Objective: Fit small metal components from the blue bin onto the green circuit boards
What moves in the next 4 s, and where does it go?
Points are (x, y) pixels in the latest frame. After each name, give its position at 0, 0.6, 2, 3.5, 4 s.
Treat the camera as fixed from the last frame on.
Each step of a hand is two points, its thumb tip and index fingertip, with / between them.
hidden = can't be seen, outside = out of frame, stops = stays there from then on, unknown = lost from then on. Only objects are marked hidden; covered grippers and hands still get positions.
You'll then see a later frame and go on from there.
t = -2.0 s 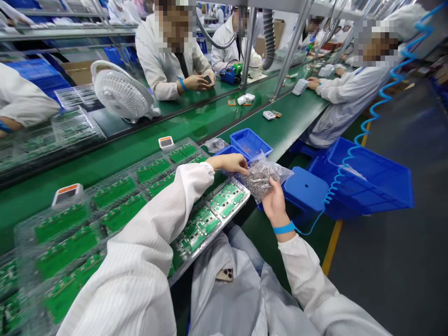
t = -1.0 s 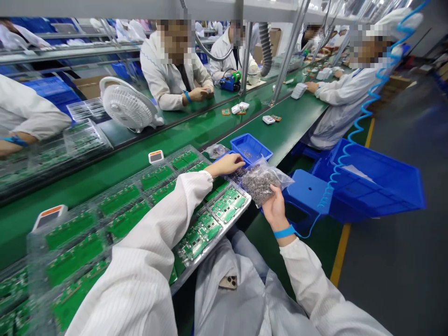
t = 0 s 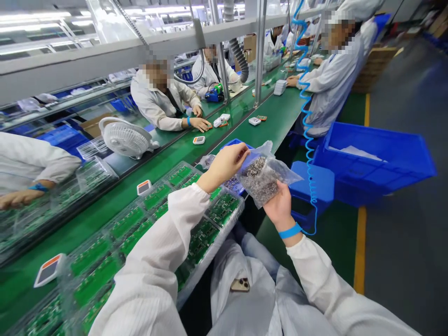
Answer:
clear plastic bag of small metal components: (264, 176) (250, 182) (267, 197) (267, 192) (264, 196)
left hand: (248, 152)/(246, 157) (240, 153)/(241, 157) (255, 197)/(263, 195) (234, 168)/(235, 157) (253, 201)/(252, 201)
right hand: (274, 178)/(267, 173) (265, 180)/(256, 176) (276, 197)/(269, 191) (282, 194)/(274, 188) (276, 197)/(268, 191)

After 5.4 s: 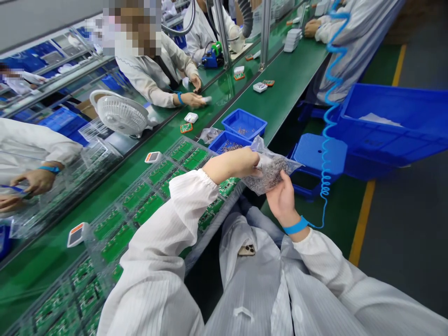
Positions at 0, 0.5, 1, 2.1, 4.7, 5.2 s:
left hand: (257, 174)/(249, 173) (258, 173)/(263, 169) (256, 161)/(261, 164) (234, 135)/(233, 132) unknown
right hand: (280, 168)/(272, 162) (280, 169)/(272, 163) (282, 167)/(274, 160) (291, 167)/(283, 160) unknown

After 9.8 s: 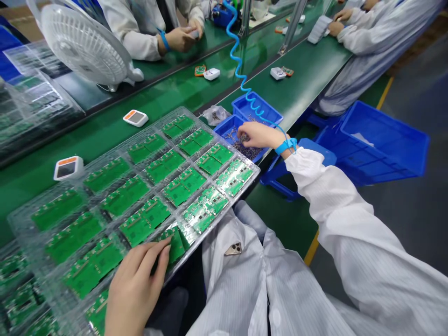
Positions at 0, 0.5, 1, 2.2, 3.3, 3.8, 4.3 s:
right hand: (243, 142)/(237, 138) (237, 130)/(234, 127) (238, 124)/(236, 122) (242, 127)/(238, 127) (239, 134)/(235, 134) (241, 129)/(238, 131) (231, 140)/(229, 139)

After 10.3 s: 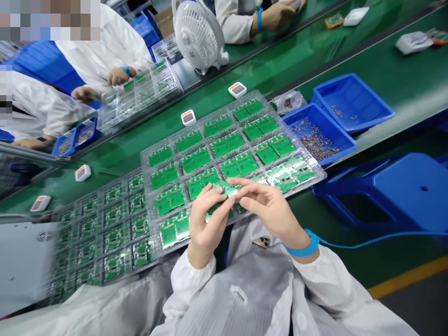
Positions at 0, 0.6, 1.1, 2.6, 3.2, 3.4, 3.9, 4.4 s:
green circuit board: (227, 197) (229, 200) (230, 197) (235, 197) (238, 196) (243, 196) stops
left hand: (227, 202)/(236, 201) (249, 232)/(225, 185) (226, 196)/(232, 195) (237, 200)/(240, 198) (241, 201)/(226, 180) (244, 204)/(240, 190) stops
right hand: (236, 201)/(234, 198) (238, 195)/(236, 191) (241, 195)/(238, 193) (242, 201)/(245, 200) (251, 192)/(253, 197) stops

